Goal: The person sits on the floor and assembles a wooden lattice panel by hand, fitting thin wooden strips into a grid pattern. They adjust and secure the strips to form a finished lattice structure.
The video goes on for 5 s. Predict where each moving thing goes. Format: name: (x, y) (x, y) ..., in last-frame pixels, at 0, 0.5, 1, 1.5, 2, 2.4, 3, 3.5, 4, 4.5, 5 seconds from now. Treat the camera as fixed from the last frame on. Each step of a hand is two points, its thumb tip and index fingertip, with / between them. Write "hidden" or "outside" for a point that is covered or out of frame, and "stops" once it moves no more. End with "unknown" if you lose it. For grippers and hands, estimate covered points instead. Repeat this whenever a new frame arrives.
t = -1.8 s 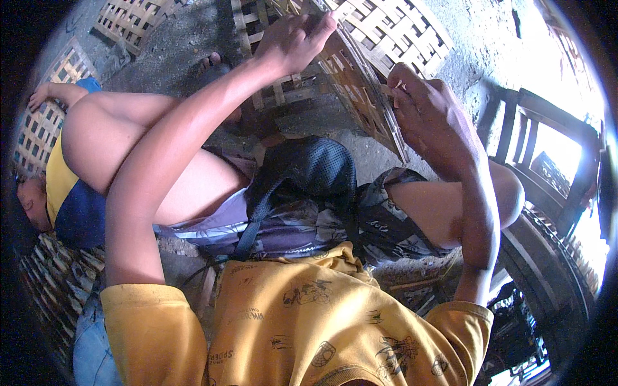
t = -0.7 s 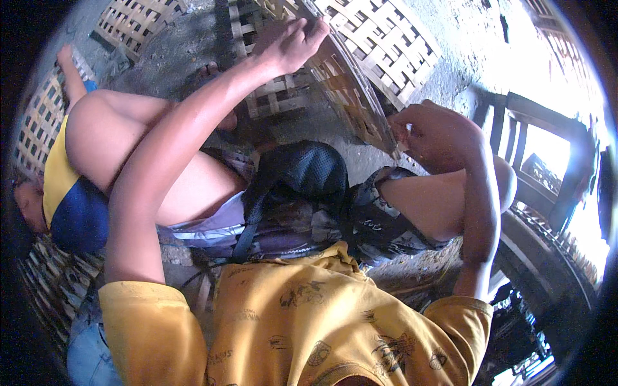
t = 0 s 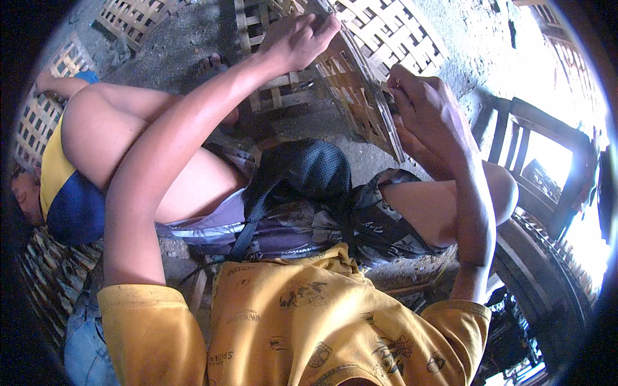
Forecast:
short thin wooden strip: (388, 89) (386, 89) (390, 93) (394, 96) (398, 100) (396, 100) (398, 100) (403, 104) (385, 99) (412, 107) (401, 112)
left hand: (335, 22)/(317, 34) (338, 15)/(324, 28) (337, 22)/(325, 46) (347, 31)/(327, 40) (346, 36)/(330, 36) (344, 36)/(321, 46) (348, 32)/(320, 48) (347, 33)/(315, 51) (344, 31)/(315, 47) (349, 37)/(316, 49) (344, 33)/(317, 48)
right hand: (391, 89)/(392, 85) (395, 92)/(389, 81) (390, 104)/(378, 84) (395, 117)/(387, 109) (396, 107)/(400, 96) (376, 111)/(391, 103) (386, 106)/(391, 106) (386, 107)/(392, 102) (385, 106)/(388, 100) (408, 117)/(413, 110) (401, 116)/(403, 111)

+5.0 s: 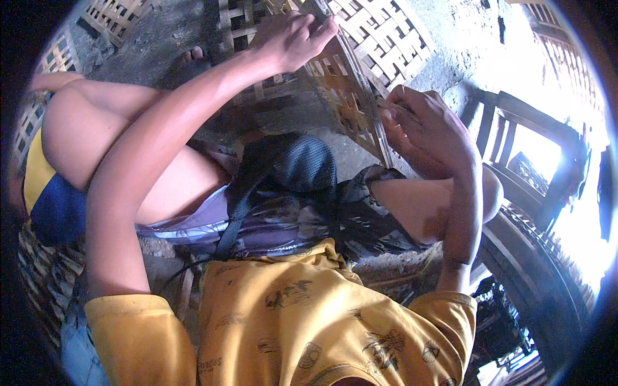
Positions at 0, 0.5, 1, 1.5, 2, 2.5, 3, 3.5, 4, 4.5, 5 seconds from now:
woven bamboo lattice panel: (333, 73) (337, 74) (334, 74) (335, 71) (322, 72) (331, 69) (329, 70) (309, 54) (293, 40) (240, 27) outside
short thin wooden strip: (392, 106) (390, 114) (390, 113) (389, 113) (390, 111) (390, 109) (391, 107) (399, 88) (385, 78) (392, 52) outside
left hand: (338, 24)/(308, 40) (340, 23)/(311, 40) (341, 24)/(307, 41) (345, 21)/(309, 38) (338, 24)/(308, 41) (340, 22)/(308, 36) (336, 21)/(307, 34) (299, 19)/(286, 45) (297, 9)/(272, 4) (190, 12)/(202, 3) unknown
right hand: (392, 111)/(394, 106) (391, 122)/(396, 118) (391, 122)/(401, 121) (398, 125)/(401, 113) (385, 154)/(385, 121) (384, 140)/(393, 125) (398, 119)/(404, 118) (408, 103)/(408, 91) (390, 91)/(397, 82) (402, 64)/(403, 60) outside

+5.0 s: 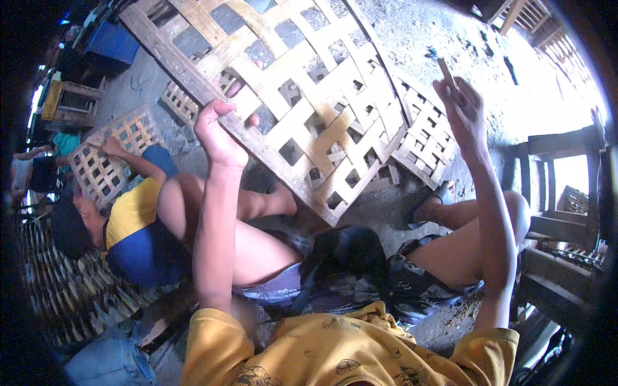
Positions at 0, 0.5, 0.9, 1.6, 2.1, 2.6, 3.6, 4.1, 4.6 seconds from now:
woven bamboo lattice panel: (288, 87) (299, 75) (304, 75) (297, 74) (300, 75) (321, 67) (359, 86) (389, 94) (385, 85)
short thin wooden strip: (447, 75) (405, 60) (409, 63) (418, 52) (415, 43) (424, 51) (385, 74) (333, 87) (339, 73)
left hand: (223, 106)/(224, 68) (240, 110)/(249, 76) (243, 115)/(238, 76) (243, 119)/(236, 81) (243, 122)/(241, 81) (239, 82)/(235, 71) (246, 53)/(285, 66) (262, 63)/(307, 62) (280, 65)/(329, 62)
right hand: (433, 83)/(436, 86) (407, 73)/(411, 65) (395, 68)/(399, 76) (410, 63)/(409, 72) (410, 45)/(406, 54) (418, 52)/(409, 56) (391, 93)/(391, 82) (350, 110)/(338, 86) (358, 98)/(343, 69)

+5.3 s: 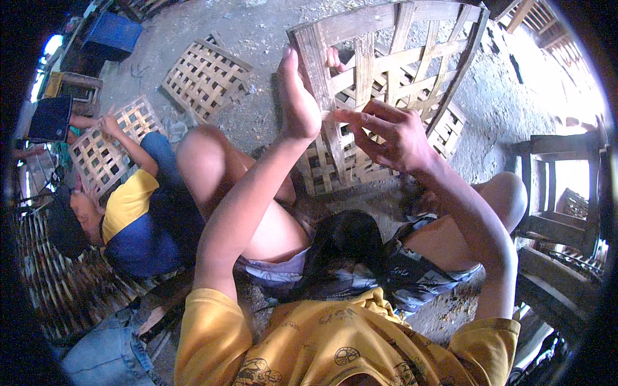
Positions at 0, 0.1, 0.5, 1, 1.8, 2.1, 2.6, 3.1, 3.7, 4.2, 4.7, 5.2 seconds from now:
woven bamboo lattice panel: (388, 82) (391, 83) (393, 86) (393, 87) (390, 90) (391, 86) (393, 89) (394, 91) (392, 91) (389, 91) stops
short thin wooden strip: (338, 116) (339, 116) (339, 127) (345, 119) (349, 104) (347, 93) (344, 97) (349, 83) (341, 98) (345, 113) (340, 118) (376, 87)
left hand: (284, 50)/(327, 54) (285, 49)/(328, 54) (286, 46)/(326, 48) (285, 46)/(330, 52) (286, 49)/(327, 55) (283, 50)/(325, 55) (277, 53)/(328, 61) (281, 56)/(323, 55) (273, 57)/(322, 61) (264, 52)/(313, 55) (257, 52)/(304, 58) (259, 49)/(302, 56)
right hand: (359, 131)/(339, 112) (362, 133)/(339, 115) (363, 139)/(338, 127) (368, 130)/(347, 121) (376, 117)/(357, 100) (372, 110)/(354, 92) (369, 113)/(352, 93) (371, 101)/(360, 81) (359, 116)/(348, 97) (367, 121)/(346, 110) (358, 131)/(343, 119) (379, 96)/(379, 87)

